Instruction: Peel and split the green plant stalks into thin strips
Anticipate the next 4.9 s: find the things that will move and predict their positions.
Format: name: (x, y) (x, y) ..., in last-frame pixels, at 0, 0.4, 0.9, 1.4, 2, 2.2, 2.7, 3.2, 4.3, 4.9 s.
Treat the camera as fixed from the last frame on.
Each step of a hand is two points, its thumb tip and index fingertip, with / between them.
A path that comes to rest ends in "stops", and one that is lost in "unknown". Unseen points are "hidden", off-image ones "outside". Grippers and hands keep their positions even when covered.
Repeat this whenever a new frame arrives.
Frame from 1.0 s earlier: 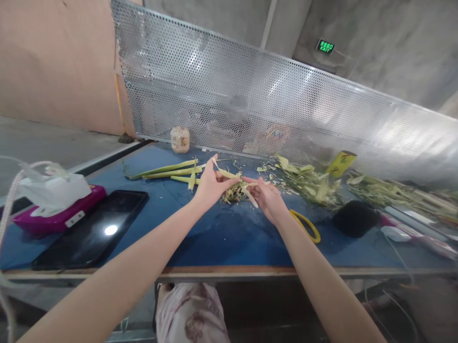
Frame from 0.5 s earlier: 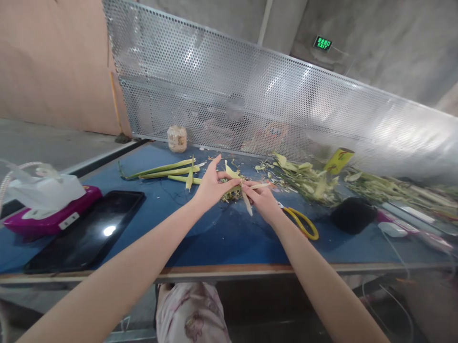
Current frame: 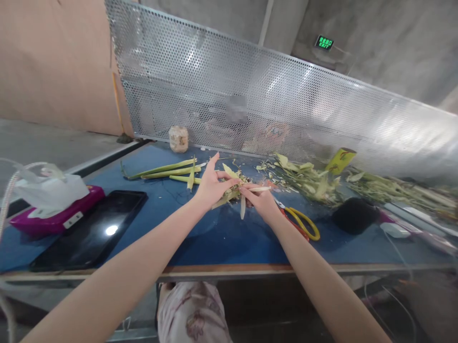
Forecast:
pale green split plant stalk: (240, 184) (242, 184) (246, 185) (247, 184) (242, 182) (242, 183) (235, 180) (232, 176) (226, 174) (212, 166)
left hand: (240, 180)/(218, 154) (240, 192)/(229, 168) (245, 191)/(231, 166) (247, 194)/(233, 172) (243, 186)/(222, 159) (243, 188)/(223, 157) (239, 181)/(218, 160) (236, 178)/(215, 158) (232, 176)/(209, 162) (218, 167)/(193, 158)
right hand: (240, 189)/(238, 194) (240, 192)/(243, 192) (247, 185)/(249, 186) (250, 182)/(252, 183) (246, 188)/(245, 175) (244, 190)/(244, 181) (248, 191)/(249, 181) (240, 194)/(242, 194) (237, 197)/(237, 203) (255, 190)/(256, 198)

